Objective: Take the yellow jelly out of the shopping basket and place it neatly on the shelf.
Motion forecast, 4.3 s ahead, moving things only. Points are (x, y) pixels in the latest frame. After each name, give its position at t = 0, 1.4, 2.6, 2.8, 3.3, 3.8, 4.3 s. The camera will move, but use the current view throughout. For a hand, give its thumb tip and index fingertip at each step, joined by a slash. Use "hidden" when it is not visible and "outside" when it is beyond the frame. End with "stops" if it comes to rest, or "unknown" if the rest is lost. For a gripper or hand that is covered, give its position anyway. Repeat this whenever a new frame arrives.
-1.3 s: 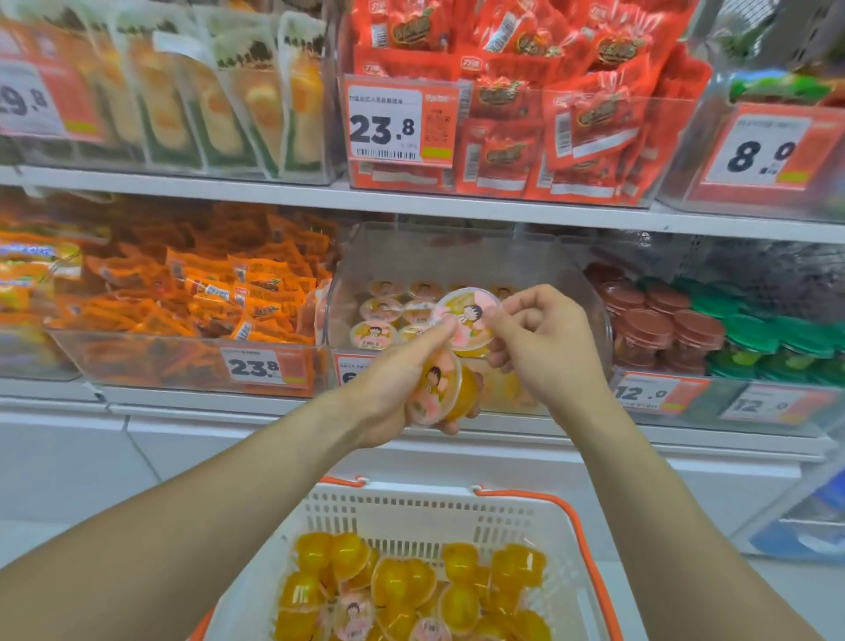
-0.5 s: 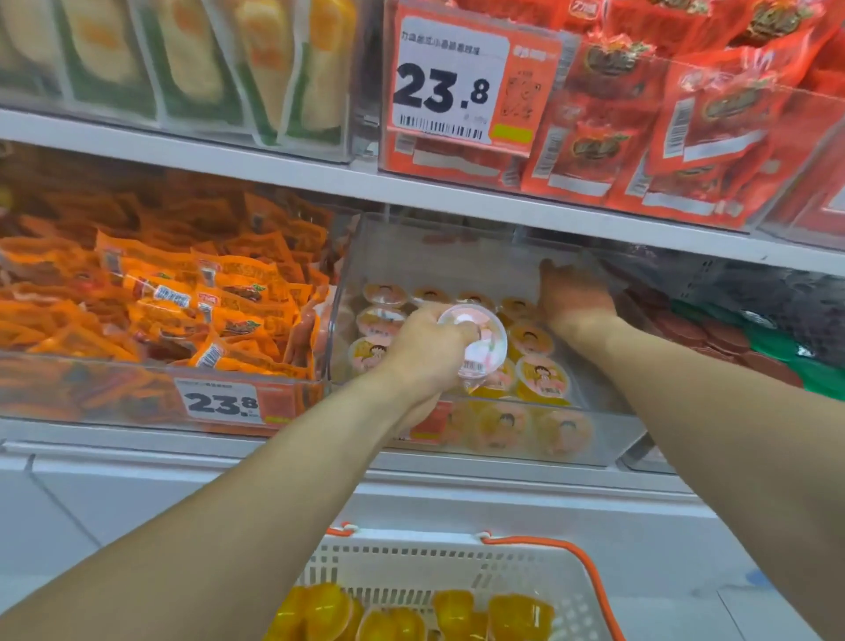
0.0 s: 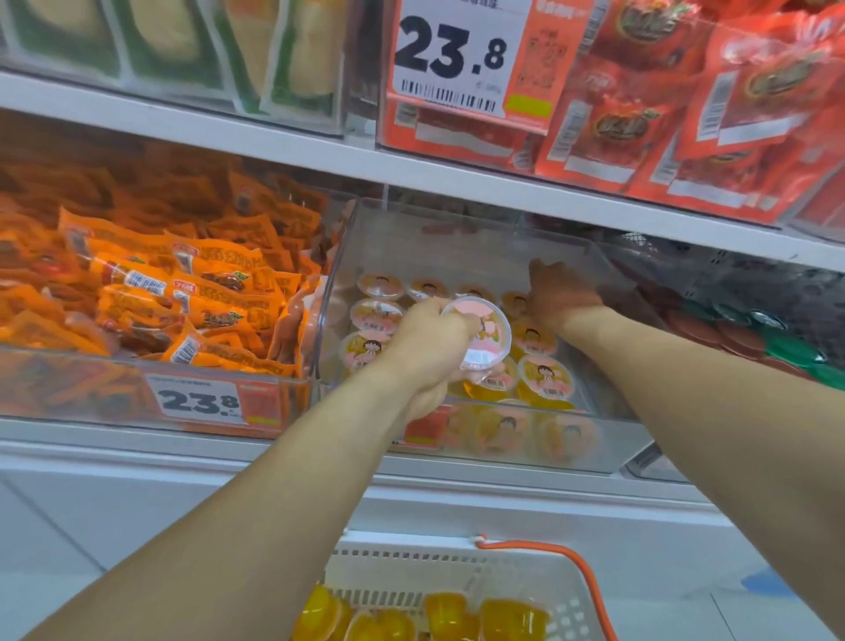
left hand: (477, 327)/(485, 320) (518, 370)/(505, 360) (507, 375)/(482, 399) (516, 351)/(509, 357) outside outside outside
right hand: (535, 291)/(538, 275) (572, 309)/(575, 295) (571, 320)/(574, 313) (585, 318)/(578, 315) outside outside (467, 616)/(474, 620)

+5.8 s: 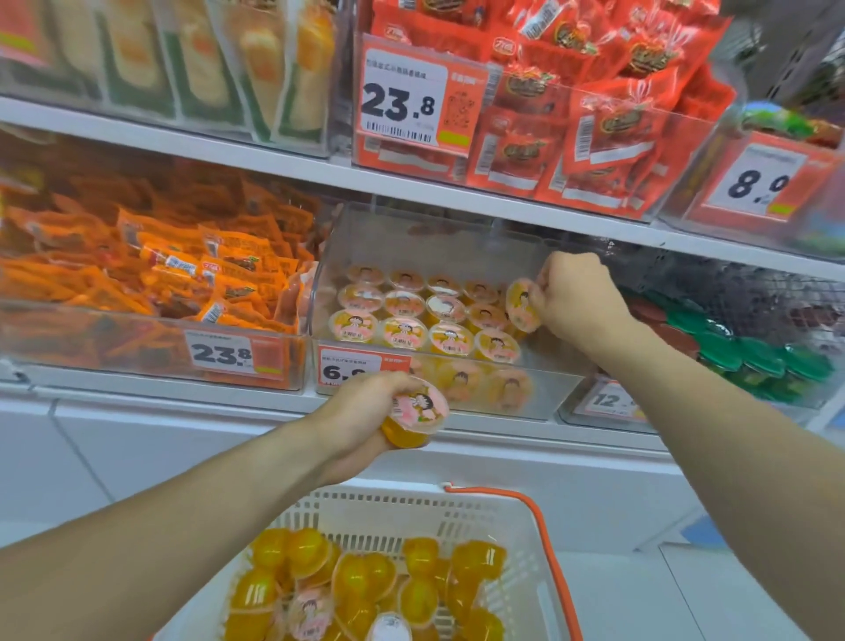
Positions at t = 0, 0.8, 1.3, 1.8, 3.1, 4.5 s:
yellow jelly cup with pink lid: (524, 304) (522, 343) hidden hidden hidden hidden
yellow jelly cup with pink lid: (415, 411) (427, 412) (440, 367) (482, 372) hidden hidden
left hand: (420, 383)/(438, 389) (425, 385)/(437, 386) (423, 339)/(429, 346) (472, 368)/(478, 331) (422, 413)/(433, 351) (373, 584)/(360, 541)
right hand: (530, 281)/(551, 290) (535, 332)/(540, 339) (438, 394)/(457, 393) (500, 367)/(522, 368) (533, 353)/(540, 354) (392, 626)/outside

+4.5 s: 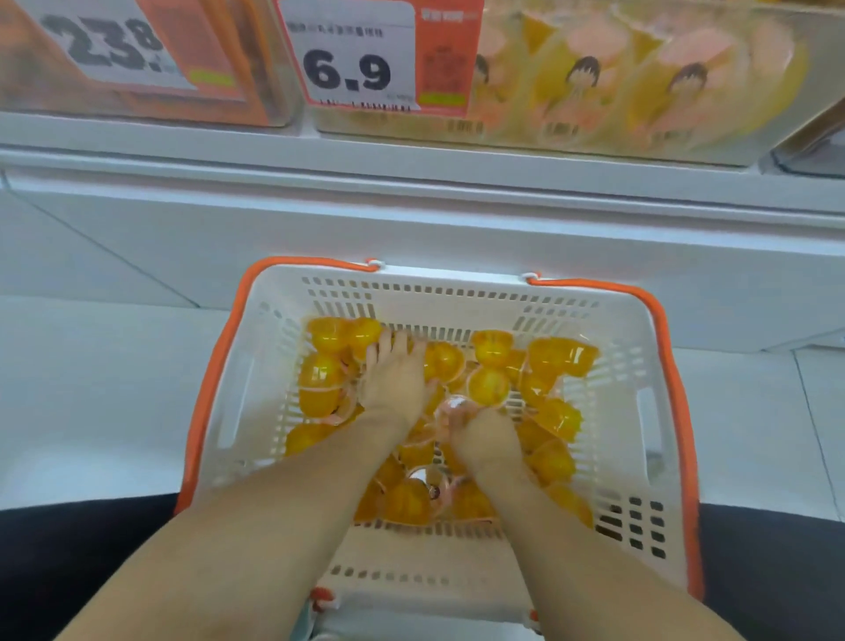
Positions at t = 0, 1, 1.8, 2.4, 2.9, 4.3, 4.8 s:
yellow jelly cup with pink lid: (456, 414) (418, 257) outside outside outside outside outside
yellow jelly cup with pink lid: hidden (288, 337) (324, 189) (324, 119) (289, 98) outside outside
left hand: (439, 374)/(423, 333) (435, 325)/(400, 299) outside/(388, 55) outside outside outside (382, 22)/outside
right hand: (460, 409)/(464, 439) (435, 273)/(451, 288) (394, 35)/(436, 24) outside outside outside outside

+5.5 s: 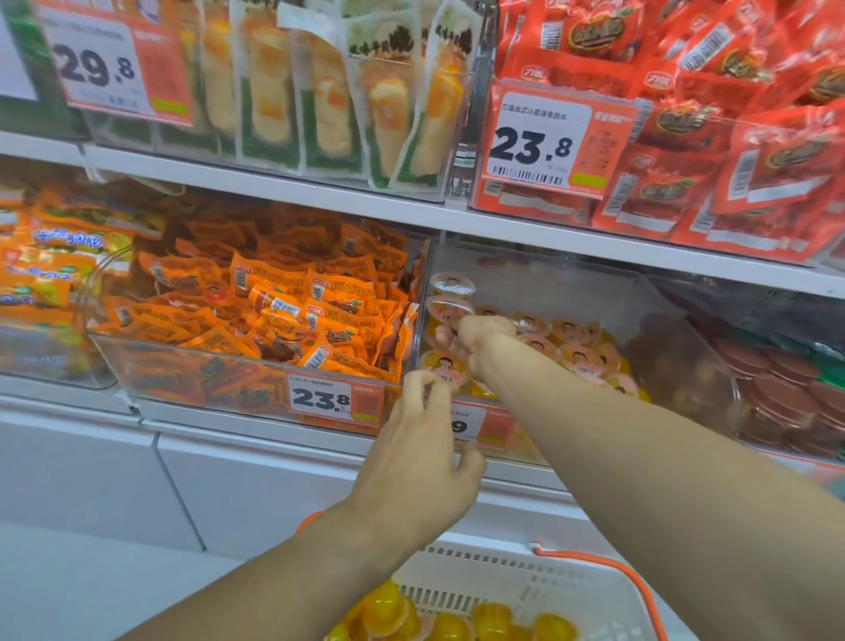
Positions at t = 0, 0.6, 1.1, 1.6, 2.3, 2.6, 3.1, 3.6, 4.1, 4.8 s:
yellow jelly cup with pink lid: hidden hidden hidden outside (524, 419) (485, 344) (445, 349) stops
yellow jelly cup with pink lid: hidden hidden hidden hidden (482, 508) (455, 463) (444, 458) (447, 445) (512, 427) (535, 319)
right hand: (450, 328)/(454, 329) (518, 563)/(519, 592) outside/(586, 627) outside (540, 425)/(547, 433) (507, 354)/(505, 349) (464, 352)/(465, 354) (484, 307)/(494, 328) (520, 428)/(533, 411) (558, 335)/(551, 330)

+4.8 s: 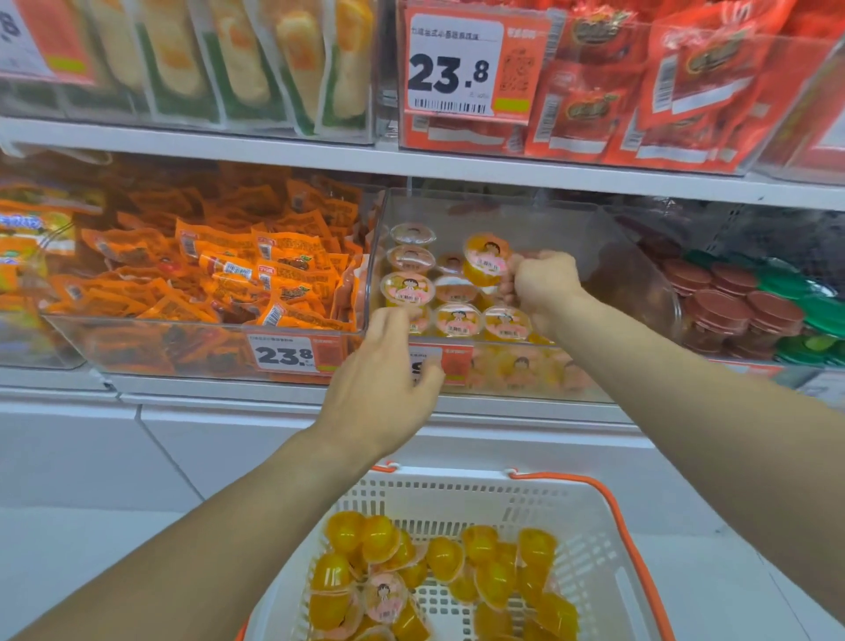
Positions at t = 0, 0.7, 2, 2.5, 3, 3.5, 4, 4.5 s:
yellow jelly cup with pink lid: (487, 259) (457, 247) stops
yellow jelly cup with pink lid: hidden hidden hidden hidden (506, 616) (516, 487) (477, 394) (482, 268)
yellow jelly cup with pink lid: hidden hidden hidden hidden outside (416, 540) (413, 472) (451, 391)
left hand: (436, 352)/(424, 309) (430, 365)/(423, 330) unknown
right hand: (514, 272)/(506, 269) (480, 229)/(480, 256) unknown

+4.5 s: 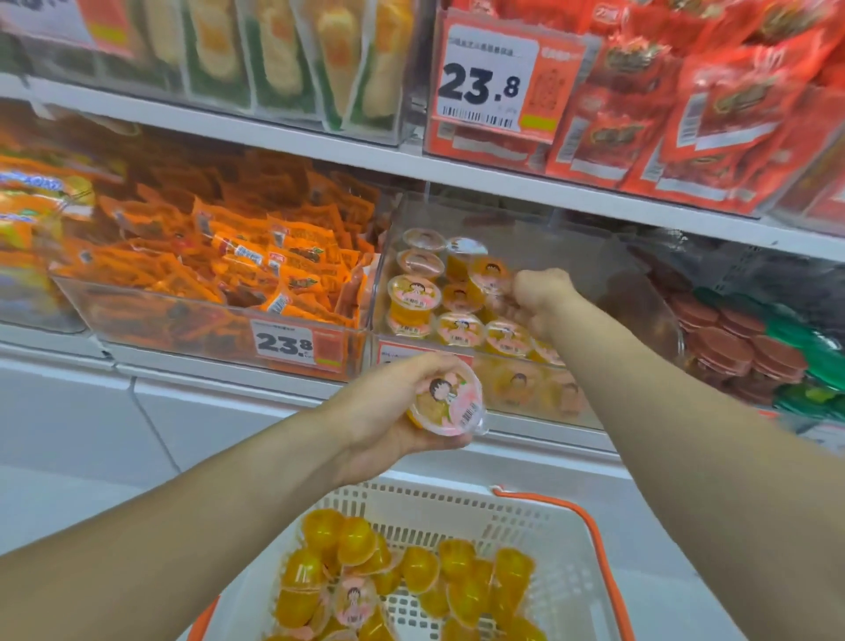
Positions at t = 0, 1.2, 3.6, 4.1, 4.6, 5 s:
yellow jelly cup with pink lid: (490, 280) (469, 276) stops
yellow jelly cup with pink lid: (446, 399) (486, 334) (468, 311) stops
yellow jelly cup with pink lid: hidden hidden (430, 610) (484, 404) (488, 369) (536, 294)
yellow jelly cup with pink lid: hidden hidden outside (429, 494) (454, 448) (450, 419)
left hand: (461, 365)/(478, 384) (461, 326)/(473, 319) outside (445, 471)/(477, 500) (500, 393)/(501, 399) (471, 388)/(482, 406)
right hand: (506, 295)/(510, 284) (516, 331)/(511, 329) (430, 588)/(419, 593) (488, 382)/(472, 392) (510, 391)/(504, 385) (553, 316)/(551, 316)

